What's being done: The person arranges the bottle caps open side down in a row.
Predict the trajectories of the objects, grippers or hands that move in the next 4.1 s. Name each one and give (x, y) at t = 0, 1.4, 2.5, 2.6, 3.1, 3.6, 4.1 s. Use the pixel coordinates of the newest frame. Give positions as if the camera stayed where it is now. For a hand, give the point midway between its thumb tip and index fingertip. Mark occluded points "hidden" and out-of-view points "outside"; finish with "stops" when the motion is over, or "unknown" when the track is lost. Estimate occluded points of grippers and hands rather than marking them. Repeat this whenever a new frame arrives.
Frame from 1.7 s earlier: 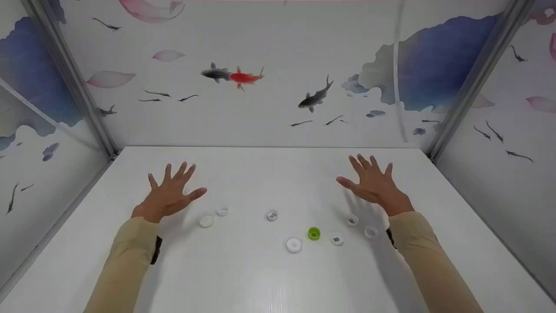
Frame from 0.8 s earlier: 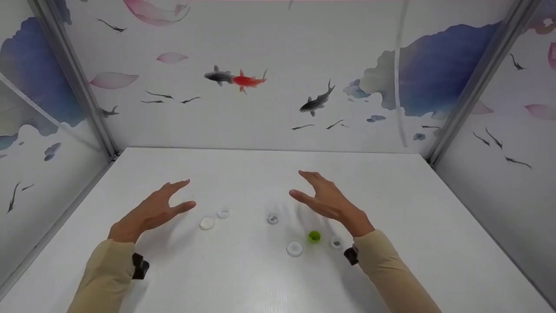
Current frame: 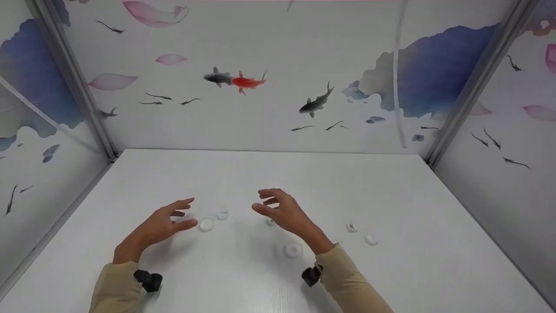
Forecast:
plain white bottle cap: (206, 225) (206, 225) (207, 223) (207, 220) (208, 208) stops
left hand: (201, 211) (208, 224) (210, 225) (211, 223) (212, 210) stops
right hand: (260, 200) (219, 226) (219, 224) (219, 221) (219, 209) (220, 208) (223, 205)

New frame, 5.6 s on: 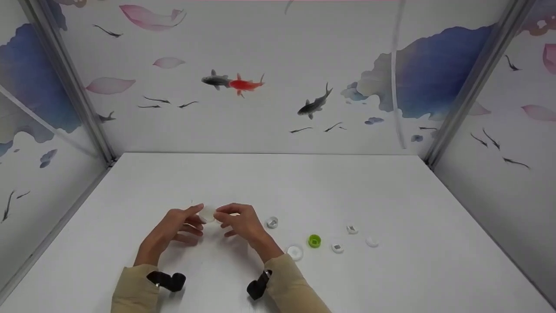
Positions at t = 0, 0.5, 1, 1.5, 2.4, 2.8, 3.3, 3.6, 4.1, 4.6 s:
plain white bottle cap: (208, 214) (209, 210) (210, 210) (213, 210) (213, 192) (212, 196) (211, 206) stops
left hand: (210, 214) (213, 211) (214, 213) (215, 212) (215, 195) (215, 197) (213, 207) (211, 204) (205, 199) (215, 203)
right hand: (220, 213) (221, 208) (221, 209) (222, 209) (222, 193) (222, 196) (221, 204) (221, 203) (221, 193) (232, 196)

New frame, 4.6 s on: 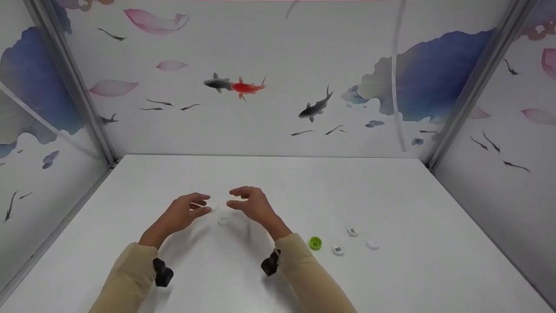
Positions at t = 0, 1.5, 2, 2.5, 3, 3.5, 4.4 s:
white bottle cap with green logo: (223, 220) (223, 217) (227, 198) (231, 196) (230, 195) (234, 197) (235, 200)
left hand: (216, 204) (227, 219) (231, 200) (237, 198) (235, 197) (238, 199) (232, 200)
right hand: (233, 198) (233, 219) (234, 201) (239, 197) (243, 194) (245, 198) (245, 202)

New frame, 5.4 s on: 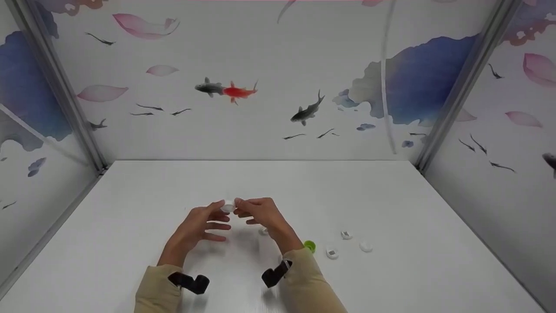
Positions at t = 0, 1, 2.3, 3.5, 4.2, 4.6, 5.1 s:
left hand: (233, 207) (237, 208) (232, 203) (223, 213) (228, 208) (242, 219) (261, 225)
right hand: (239, 205) (240, 205) (236, 203) (232, 212) (249, 202) (268, 208) (281, 222)

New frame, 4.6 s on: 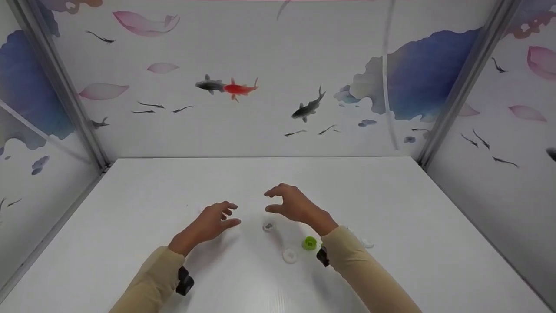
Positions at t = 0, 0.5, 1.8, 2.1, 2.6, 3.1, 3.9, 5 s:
white bottle cap with small dark logo: (268, 226) (268, 226) (267, 217) (269, 205) (271, 199) (271, 200) (273, 202) (272, 207)
left hand: (243, 215) (263, 222) (272, 221) (274, 209) (275, 200) (275, 201) (276, 201) (275, 208)
right hand: (269, 204) (283, 218) (274, 218) (274, 208) (278, 202) (280, 201) (282, 206) (281, 207)

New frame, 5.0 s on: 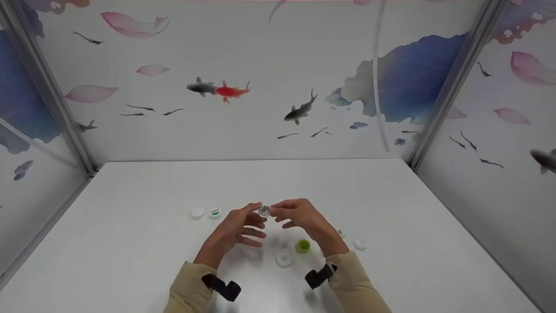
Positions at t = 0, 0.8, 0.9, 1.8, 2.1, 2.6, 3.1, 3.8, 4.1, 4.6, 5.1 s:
white bottle cap with small dark logo: (265, 210) (269, 208) (268, 208) (265, 207) (256, 205) (238, 209) (233, 214) stops
left hand: (268, 211) (272, 209) (272, 209) (268, 209) (258, 207) (240, 212) (238, 216) (235, 211) (237, 202) (265, 223) (278, 247)
right hand: (274, 210) (275, 207) (275, 208) (270, 207) (263, 205) (245, 211) (242, 214) (242, 209) (251, 202) (281, 216) (297, 243)

